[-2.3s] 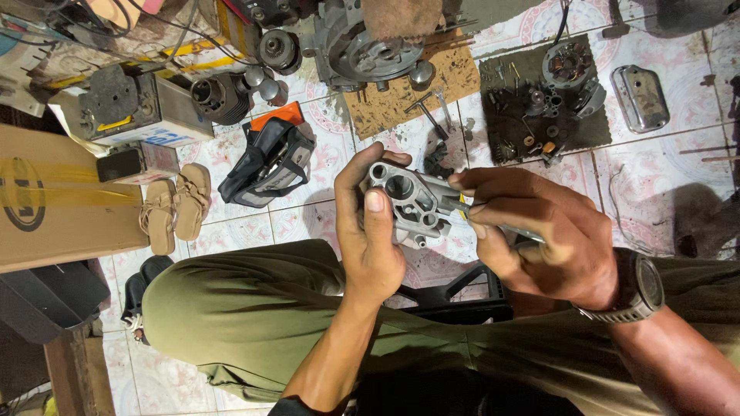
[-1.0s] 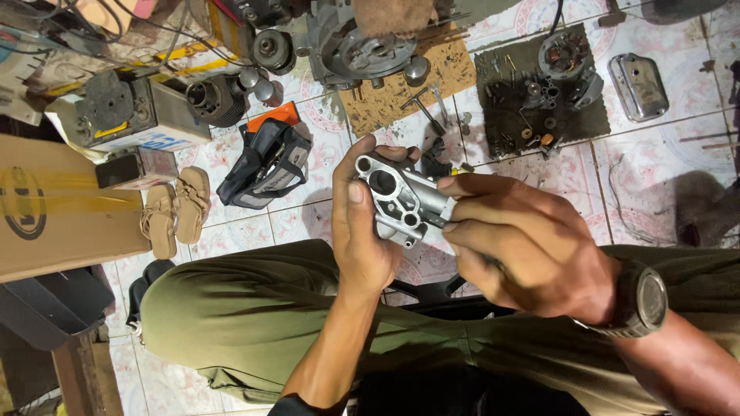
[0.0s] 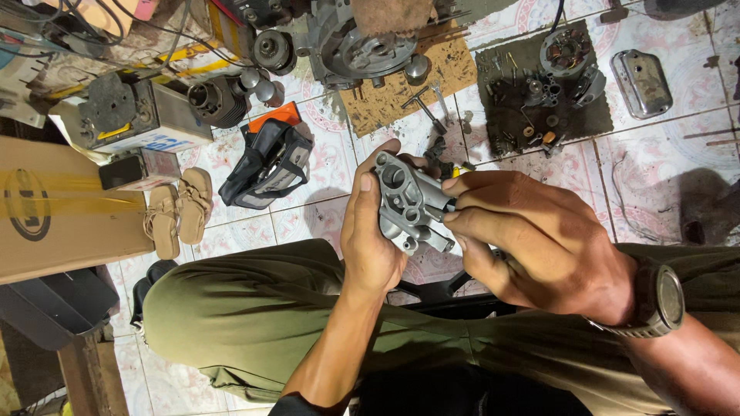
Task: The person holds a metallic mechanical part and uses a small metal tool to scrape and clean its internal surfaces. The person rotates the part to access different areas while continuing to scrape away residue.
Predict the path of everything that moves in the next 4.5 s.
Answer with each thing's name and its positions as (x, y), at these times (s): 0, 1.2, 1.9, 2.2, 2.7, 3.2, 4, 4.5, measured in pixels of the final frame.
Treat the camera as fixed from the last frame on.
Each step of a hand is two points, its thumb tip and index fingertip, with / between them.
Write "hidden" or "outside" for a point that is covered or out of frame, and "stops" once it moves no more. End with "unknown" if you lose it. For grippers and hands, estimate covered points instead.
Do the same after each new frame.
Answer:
thin metal scraping tool: (442, 211) (477, 223) (473, 229) (470, 223) (470, 228) (470, 233) (492, 215) (490, 246)
left hand: (368, 185)/(396, 152) (367, 176)/(408, 158) (363, 177)/(409, 169) (357, 175)/(416, 186) (359, 174)/(416, 177) (358, 176)/(416, 175) (355, 172)/(422, 166) (386, 189)/(422, 163)
right hand: (462, 245)/(454, 223) (465, 241)/(456, 212) (455, 226)/(450, 204) (521, 269)/(455, 216) (475, 213)/(453, 204) (457, 227)/(448, 212) (468, 225)/(469, 202) (465, 259)/(461, 235)

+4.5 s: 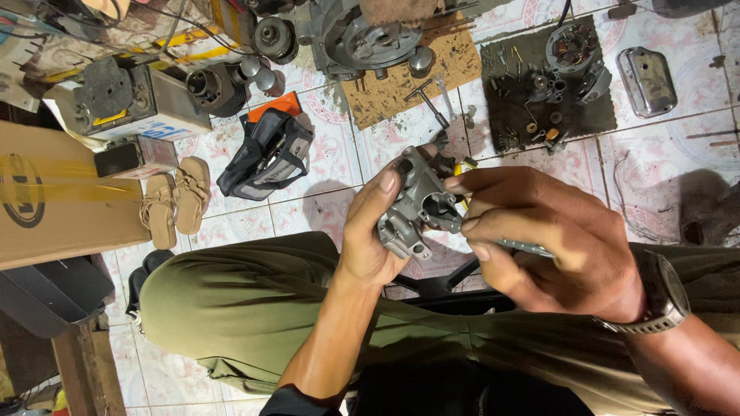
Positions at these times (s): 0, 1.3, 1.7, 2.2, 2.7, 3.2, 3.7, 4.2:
gray metal carburetor body: (417, 205) (412, 208) (411, 196) (413, 188) (420, 194) (423, 188) stops
thin metal scraping tool: (503, 242) (497, 226) (503, 214) (488, 237) (490, 212) (471, 188) (509, 207) (506, 219)
left hand: (393, 181)/(430, 156) (390, 179)/(449, 168) (349, 170)/(440, 168) (362, 169)/(445, 171) (371, 165)/(469, 199) (371, 167)/(450, 175) (377, 170)/(457, 177) (372, 171)/(441, 166)
right hand: (476, 255)/(473, 230) (484, 246)/(464, 234) (492, 231)/(499, 211) (473, 250)/(471, 222) (483, 236)/(500, 211) (495, 216)/(472, 191) (520, 212)/(456, 190) (469, 215)/(453, 197)

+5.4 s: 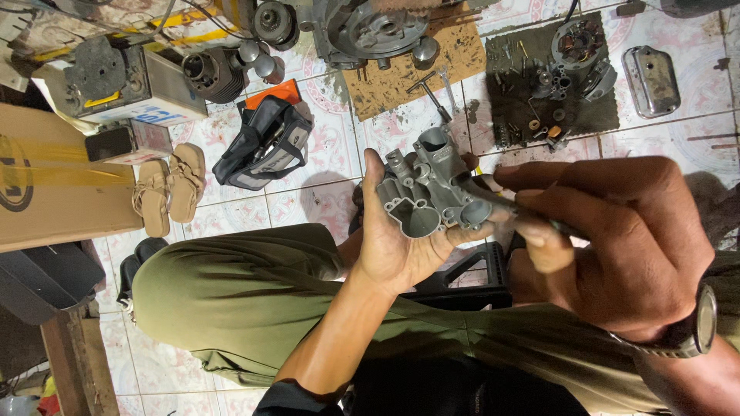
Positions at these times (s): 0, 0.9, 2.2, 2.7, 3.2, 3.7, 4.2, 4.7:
gray metal carburetor body: (430, 185) (433, 185) (446, 192) (447, 191) (444, 193) (437, 191) (438, 190) (451, 201)
thin metal scraping tool: (515, 207) (503, 224) (477, 207) (477, 209) (525, 229) (522, 222) hidden hidden
left hand: (369, 165)/(469, 177) (374, 166)/(449, 168) (385, 167)/(464, 185) (388, 164)/(462, 183) (377, 166)/(467, 172) (373, 163)/(471, 188) (382, 159)/(472, 175) (401, 165)/(486, 204)
right hand: (533, 235)/(530, 201) (523, 237)/(516, 221) (499, 233)/(493, 201) (487, 234)/(499, 214) (540, 250)/(520, 219) (542, 250)/(518, 220) (476, 242)/(479, 201) (483, 235)/(486, 210)

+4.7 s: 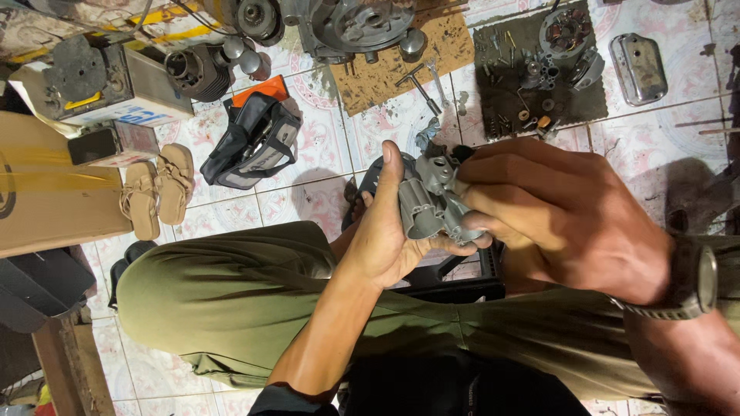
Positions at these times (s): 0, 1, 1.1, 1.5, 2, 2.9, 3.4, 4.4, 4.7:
gray metal carburetor body: (437, 194) (431, 195) (433, 195) (436, 195) (436, 189) (428, 194) (432, 205) (433, 223) (434, 221)
thin metal scraping tool: hidden hidden hidden (520, 212) (538, 171) (510, 179) (509, 178) (468, 198) (466, 199)
left hand: (386, 159)/(473, 197) (383, 158)/(463, 191) (387, 154)/(463, 193) (383, 155)/(456, 186) (387, 154)/(468, 190) (376, 151)/(456, 169) (386, 149)/(498, 199) (397, 159)/(478, 197) (400, 161)/(480, 203)
right hand: (469, 228)/(471, 203) (472, 234)/(476, 205) (476, 230)/(483, 220) (499, 242)/(503, 224) (568, 163)/(544, 161) (522, 191)/(499, 174) (526, 192)/(506, 167) (478, 226)/(467, 194) (475, 220)/(462, 193)

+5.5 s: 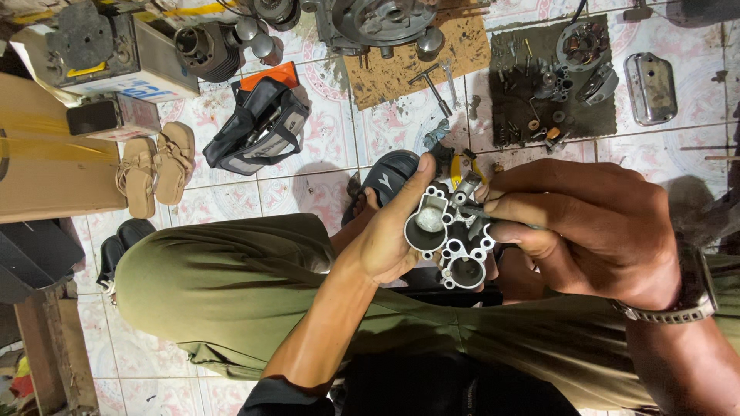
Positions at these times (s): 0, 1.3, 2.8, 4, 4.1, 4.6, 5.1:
gray metal carburetor body: (452, 231) (452, 234) (450, 242) stops
thin metal scraping tool: (490, 216) (479, 219) (482, 223) (469, 239) (469, 240) (476, 238) (471, 230)
left hand: (427, 164)/(495, 200) (432, 165)/(488, 205) (434, 169)/(480, 200) (439, 174)/(468, 184) (439, 175)/(456, 195) (439, 177)/(456, 196) (435, 171)/(475, 196)
right hand: (509, 240)/(496, 211) (504, 244)/(498, 215) (511, 251)/(501, 222) (504, 265)/(489, 242) (498, 264)/(487, 243) (498, 258)/(497, 238) (494, 265)/(487, 235)

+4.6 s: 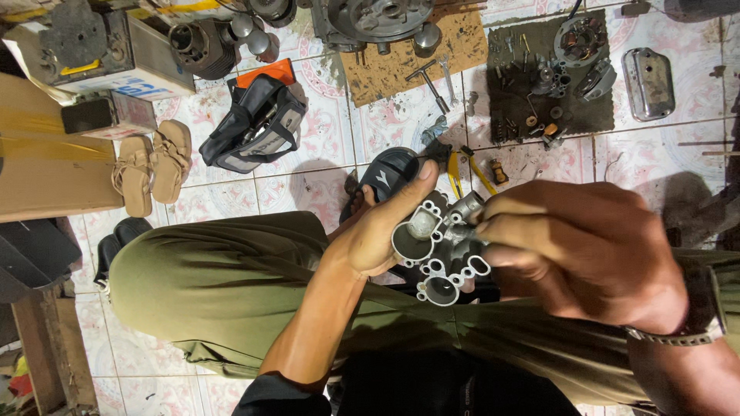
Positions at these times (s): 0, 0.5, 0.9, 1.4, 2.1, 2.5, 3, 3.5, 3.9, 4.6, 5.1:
gray metal carburetor body: (442, 245) (440, 241) (436, 238) (435, 238) (439, 239) (442, 241) (443, 250) (434, 239) (434, 239) (443, 232) (438, 227)
thin metal scraping tool: (469, 235) (464, 226) (464, 226) (459, 227) (463, 225) (520, 224) (525, 221) (499, 228) (456, 230) (493, 219) (460, 211)
left hand: (433, 173)/(451, 193) (429, 167)/(470, 193) (425, 167)/(479, 187) (425, 167)/(468, 190) (423, 169)/(476, 184) (413, 167)/(447, 168) (422, 173)/(463, 174) (425, 163)/(483, 207) (429, 169)/(469, 215) (423, 162)/(432, 190) (412, 157)/(452, 189)
right hand: (492, 255)/(491, 235) (488, 263)/(481, 232) (490, 254)/(483, 231) (501, 256)/(490, 238) (501, 252)/(478, 226) (557, 235)/(533, 224) (573, 237)/(543, 220) (530, 251)/(490, 228) (504, 242)/(469, 236) (505, 239)/(493, 216) (491, 247)/(476, 221)

